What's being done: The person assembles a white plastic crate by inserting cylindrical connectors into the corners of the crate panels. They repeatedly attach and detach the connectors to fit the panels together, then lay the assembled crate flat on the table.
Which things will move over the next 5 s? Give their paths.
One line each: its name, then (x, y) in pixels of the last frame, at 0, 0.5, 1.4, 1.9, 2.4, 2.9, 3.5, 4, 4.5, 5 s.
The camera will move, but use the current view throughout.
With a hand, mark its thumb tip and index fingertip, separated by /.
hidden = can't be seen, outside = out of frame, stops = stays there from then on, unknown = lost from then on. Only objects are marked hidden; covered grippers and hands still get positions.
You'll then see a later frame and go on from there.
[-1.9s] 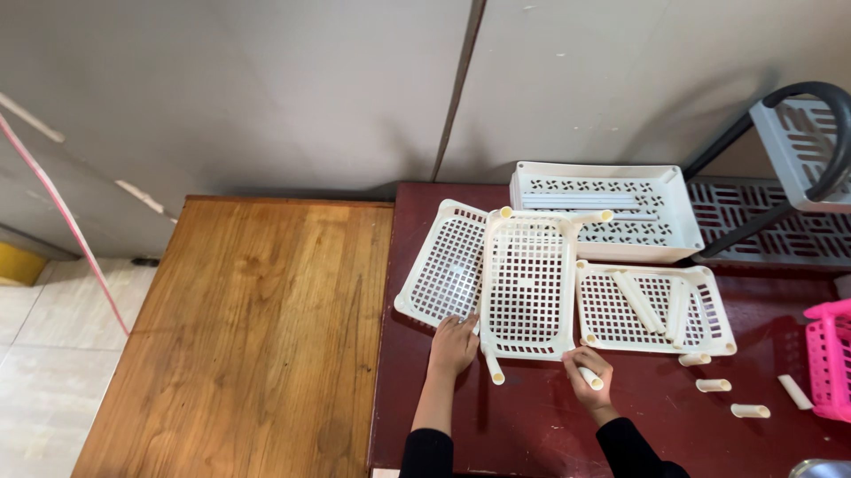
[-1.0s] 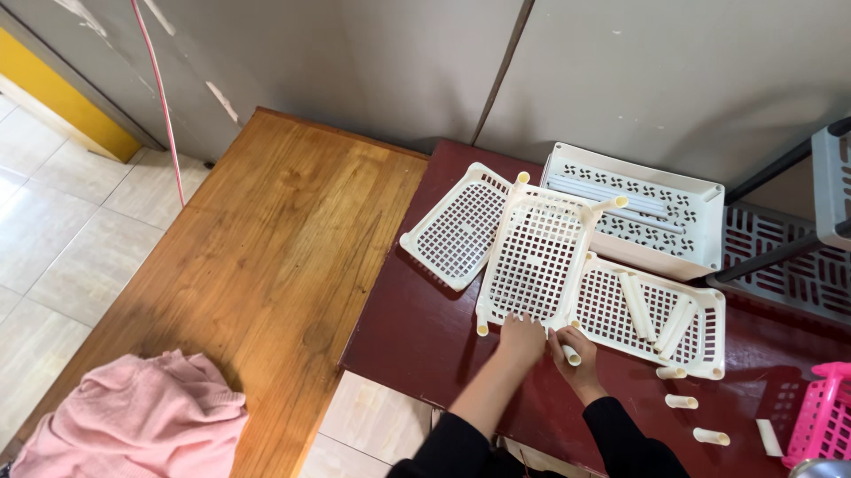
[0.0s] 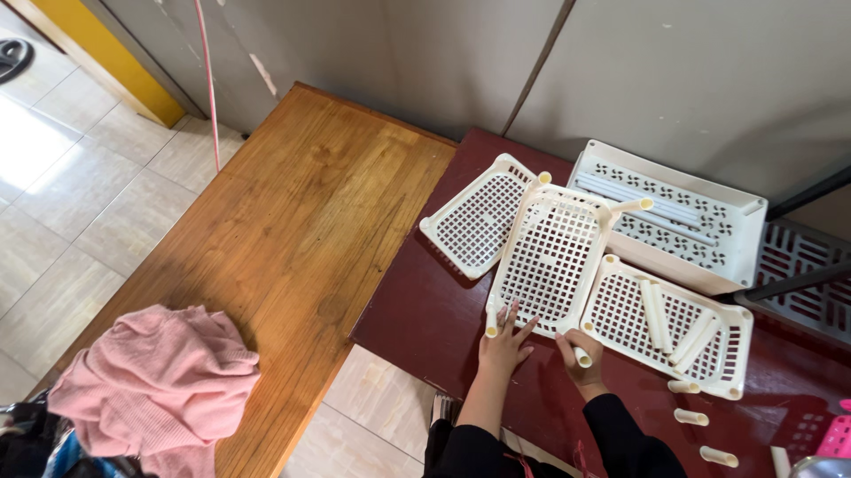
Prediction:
right hand: (559, 334)/(565, 347) (557, 336)/(564, 349) (556, 334)/(561, 347) (564, 332)/(561, 344) (550, 344)/(566, 356) (556, 333)/(562, 352) (572, 324)/(559, 340) (550, 341)/(563, 353) (548, 346)/(567, 358) (604, 335)/(600, 357)

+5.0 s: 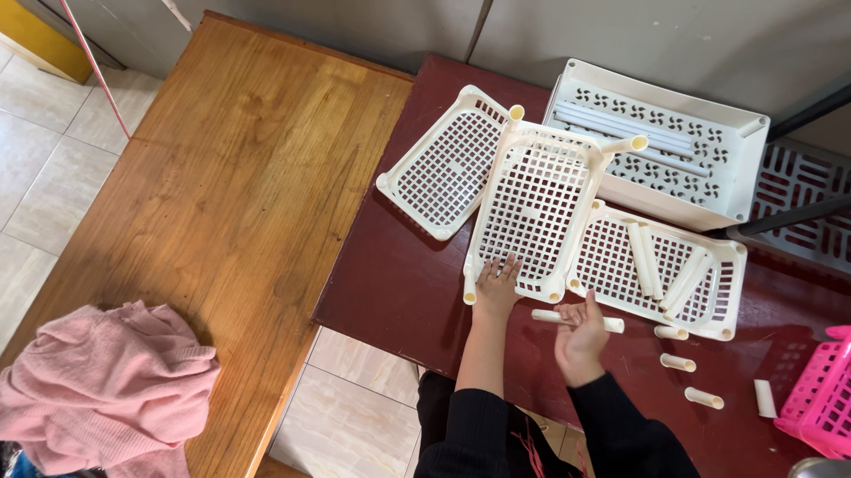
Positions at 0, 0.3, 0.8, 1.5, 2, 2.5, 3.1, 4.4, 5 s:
long white connector tube: (578, 320) (612, 300) (654, 277) (632, 228) stops
left hand: (522, 296)/(517, 262) (525, 297)/(520, 261) (524, 294)/(520, 260) (514, 284)/(523, 255) (471, 279)/(473, 261) (465, 277)/(462, 267) (469, 290)/(464, 288) (486, 291)/(474, 289) (478, 311)/(471, 278)
right hand: (594, 292)/(590, 317) (619, 291)/(619, 292) (658, 267)/(658, 271) (523, 315)/(529, 266) (516, 295)/(528, 273) (515, 296)/(512, 256) stops

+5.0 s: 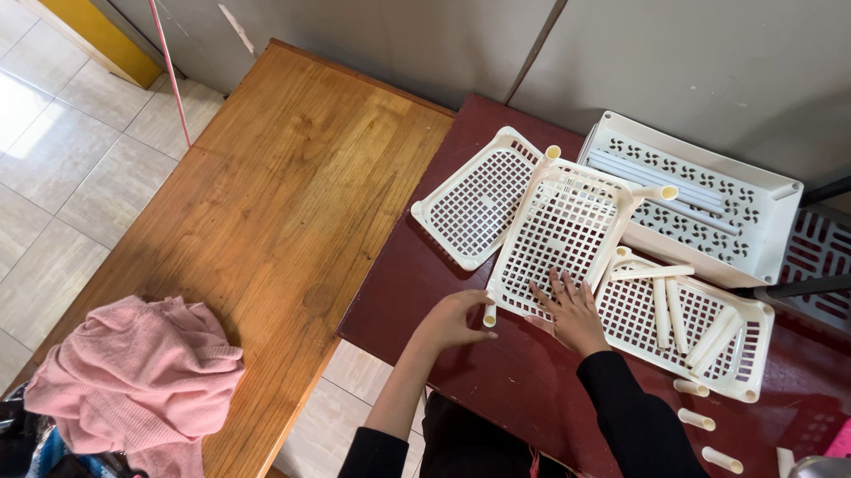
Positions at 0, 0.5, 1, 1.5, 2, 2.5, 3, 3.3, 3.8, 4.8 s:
white lattice crate panel: (558, 244) (557, 243) (557, 243) (557, 241) (560, 239) (567, 238) (575, 240) (578, 240) (574, 240) (574, 249)
long white connector tube: (491, 311) (496, 306) (496, 302) (499, 297) (495, 298) (491, 292) (496, 283) (485, 287) (504, 289) (495, 300)
left hand: (496, 333)/(492, 300) (501, 283)/(500, 300) (512, 296)/(502, 302) (509, 289)/(501, 298) (494, 279)/(503, 291) (503, 277)/(497, 291) (499, 266)/(506, 278) (497, 268)/(499, 285) (517, 294)/(505, 294) (510, 308)/(501, 306)
right hand: (527, 321)/(529, 283) (529, 320)/(530, 283) (527, 320)/(529, 282) (527, 318)/(530, 281) (529, 317)/(532, 278) (528, 314)/(536, 275) (530, 310)/(540, 272) (530, 310)/(542, 272) (529, 312)/(538, 274) (524, 317)/(537, 278)

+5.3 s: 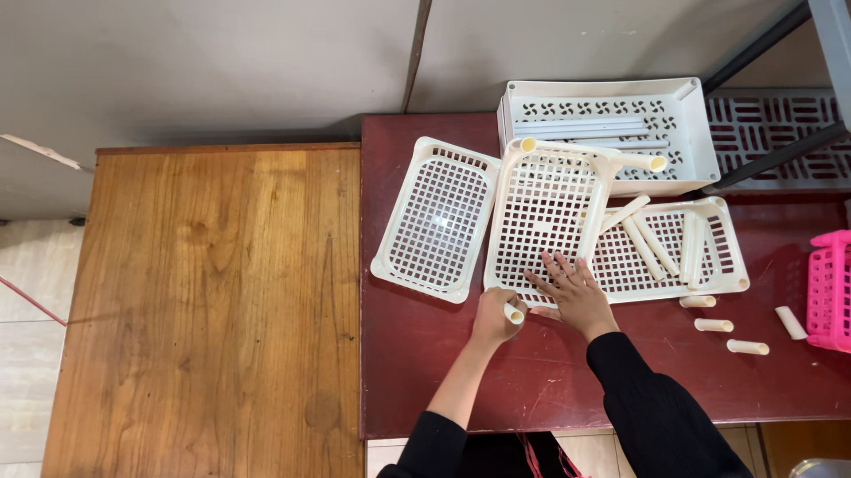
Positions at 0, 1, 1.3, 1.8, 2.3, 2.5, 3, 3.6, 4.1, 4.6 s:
long white connector tube: (512, 312) (509, 322) (502, 313) (493, 313) (497, 300) (453, 291) (501, 267) (587, 269) (670, 245) (714, 272)
left hand: (520, 303)/(509, 311) (508, 328)/(501, 325) (509, 298)/(500, 311) (506, 299)/(493, 311) (505, 296)/(494, 302) (457, 279)/(460, 283) (504, 269)/(496, 257) (563, 272)/(551, 261) (599, 264)/(580, 234) (664, 289)/(675, 255)
right hand: (532, 314)/(526, 272) (528, 312)/(525, 270) (527, 312)/(525, 269) (524, 313)/(524, 270) (523, 310)/(523, 269) (522, 308)/(524, 266) (523, 307)/(527, 265) (556, 281)/(559, 266) (643, 251)/(651, 235) (701, 322)/(722, 284)

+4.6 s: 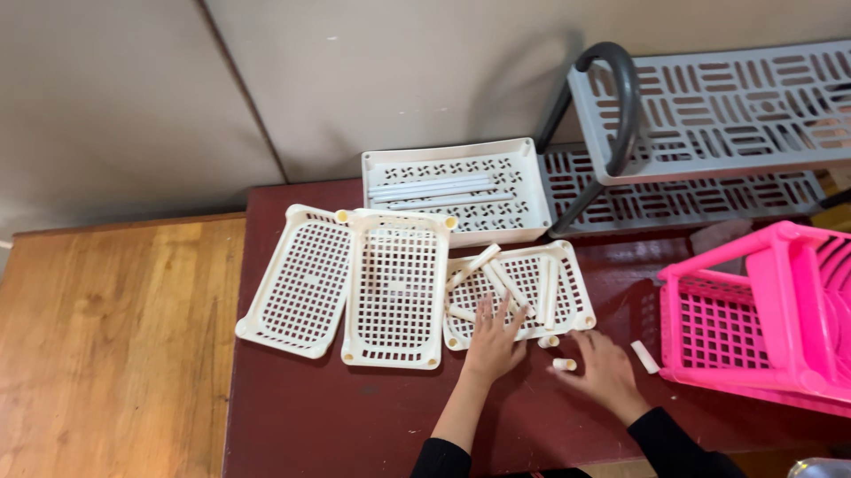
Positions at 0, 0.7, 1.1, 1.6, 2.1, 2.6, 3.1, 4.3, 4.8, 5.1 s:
white lattice crate panel: (396, 285) (396, 285) (396, 285) (396, 285) (396, 285) (397, 291) (405, 291) (410, 325) (412, 325) (415, 320)
white lattice crate panel: (517, 295) (509, 294) (510, 293) (514, 295) (514, 300) (551, 298) (566, 293) (574, 295) stops
long white connector tube: (447, 223) (447, 223) (447, 223) (447, 223) (447, 223) (447, 223) (447, 223) (495, 297) (499, 303) (506, 301)
short white connector tube: (548, 341) (545, 309) hidden hidden hidden hidden hidden hidden hidden hidden
short white connector tube: (564, 364) (547, 352) hidden hidden hidden hidden hidden hidden hidden hidden
short white connector tube: (645, 357) (645, 357) (645, 357) (592, 330) (541, 303) (602, 282) (602, 282) hidden hidden hidden
left hand: (520, 338)/(523, 305) (493, 299)/(464, 286) (503, 324)/(487, 300) (493, 344)/(506, 325) (490, 352)/(503, 329) (437, 344)/(422, 307) (438, 350)/(435, 318) (421, 363)/(418, 342) (466, 321)/(459, 296) (469, 321)/(462, 296)
right hand: (552, 369)/(572, 331) (534, 307)/(540, 308) (567, 302)/(570, 287) (616, 329)/(619, 320) (529, 312)/(540, 277) (558, 326)/(578, 278) (583, 322)/(595, 273) (477, 294)/(475, 297) (483, 297)/(489, 310) (497, 284)/(496, 303)

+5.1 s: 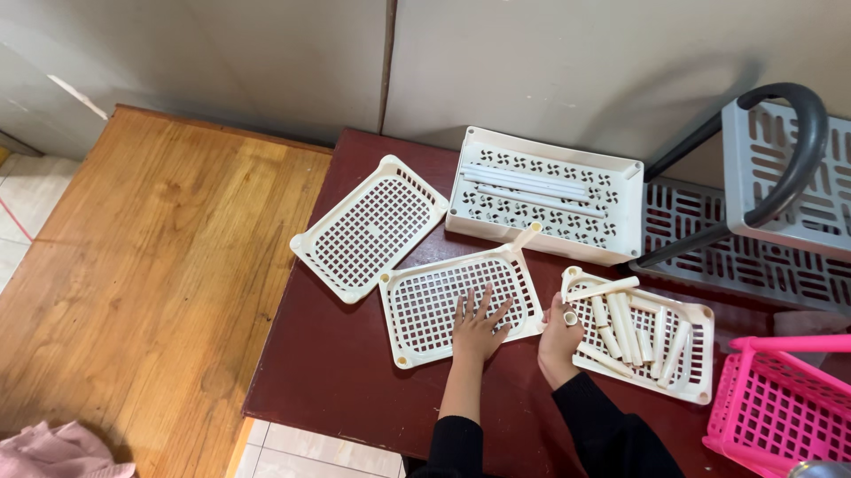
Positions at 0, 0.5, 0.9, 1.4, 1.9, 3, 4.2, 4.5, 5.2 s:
long white connector tube: (566, 319) (568, 321) (573, 327) (558, 325) (630, 289) (617, 317) stops
long white connector tube: (525, 238) (525, 238) (525, 238) (525, 238) (525, 238) (551, 256) (557, 270) (560, 271) (564, 274)
left hand: (510, 325)/(511, 298) (510, 325)/(512, 299) (511, 329)/(514, 302) (509, 328)/(513, 302) (508, 329)/(510, 303) (522, 318)/(506, 277) (528, 336)/(515, 284) stops
right hand: (554, 299)/(547, 317) (548, 299)/(549, 319) (538, 328)/(550, 339) (538, 305)/(545, 331) (612, 275)/(610, 284) (533, 263)/(536, 255) (525, 275)/(546, 291) (550, 259)/(538, 278) (554, 258)/(545, 279)

